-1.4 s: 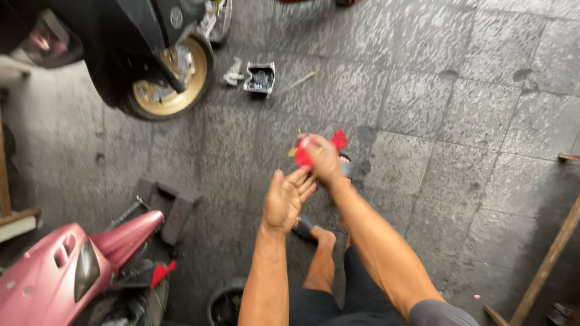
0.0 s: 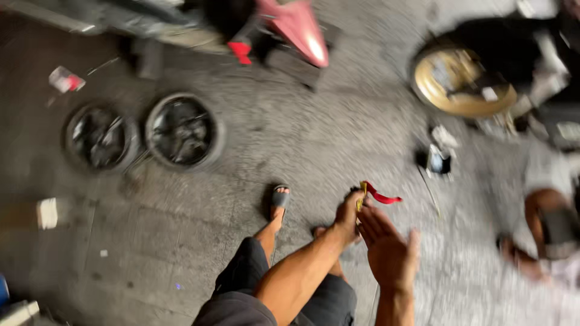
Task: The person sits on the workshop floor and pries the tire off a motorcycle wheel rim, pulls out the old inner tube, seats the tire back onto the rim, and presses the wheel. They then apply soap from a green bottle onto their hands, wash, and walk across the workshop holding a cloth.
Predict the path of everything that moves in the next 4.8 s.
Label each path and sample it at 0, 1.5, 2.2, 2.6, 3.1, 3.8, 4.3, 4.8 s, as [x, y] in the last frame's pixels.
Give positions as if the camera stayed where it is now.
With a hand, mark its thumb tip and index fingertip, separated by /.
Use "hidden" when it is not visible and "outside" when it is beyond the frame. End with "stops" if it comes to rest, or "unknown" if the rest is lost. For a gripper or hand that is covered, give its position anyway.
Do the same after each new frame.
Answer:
bundle of red, yellow and dark cloth rags: [364, 196] outside outside outside outside outside outside outside
left hand: [369, 188]/[380, 198] outside outside outside outside outside outside outside
right hand: [412, 228]/[372, 205] outside outside outside outside outside outside outside

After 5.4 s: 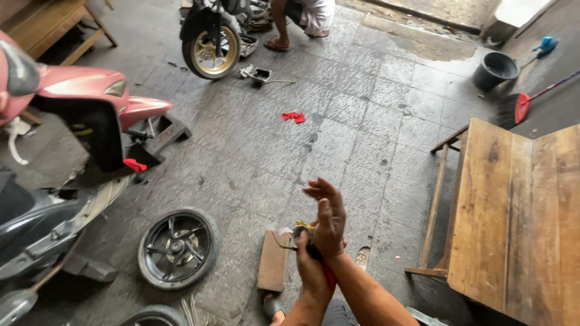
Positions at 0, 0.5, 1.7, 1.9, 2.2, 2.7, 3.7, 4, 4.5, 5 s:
bundle of red, yellow and dark cloth rags: [309, 240] [325, 127] [293, 10] [261, 36] [243, 43] [267, 53] [330, 14] [329, 5] [320, 3] outside
left hand: [302, 235]/[321, 222] [333, 131]/[329, 133] [291, 7]/[278, 23] [256, 28]/[255, 42] [250, 42]/[248, 50] [265, 53]/[278, 60] [334, 24]/[331, 30] [325, 6]/[331, 11] [310, 4]/[319, 5] outside
right hand: [325, 201]/[320, 181] [321, 151]/[326, 133] [287, 3]/[284, 7] [256, 28]/[250, 20] [239, 40]/[235, 46] [265, 40]/[257, 51] [327, 3]/[329, 8] outside/[333, 7] outside/[320, 11] outside

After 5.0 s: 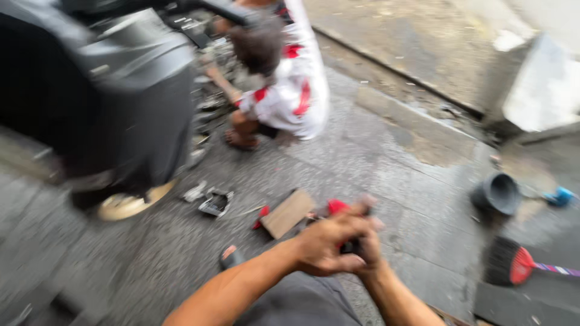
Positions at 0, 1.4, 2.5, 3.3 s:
bundle of red, yellow and dark cloth rags: [349, 234] [362, 184] [88, 293] outside
left hand: [358, 265]/[374, 228] [365, 173]/[383, 174] [91, 277]/[121, 276] outside
right hand: [358, 214]/[337, 206] [416, 155]/[396, 134] [68, 286]/[48, 258] outside

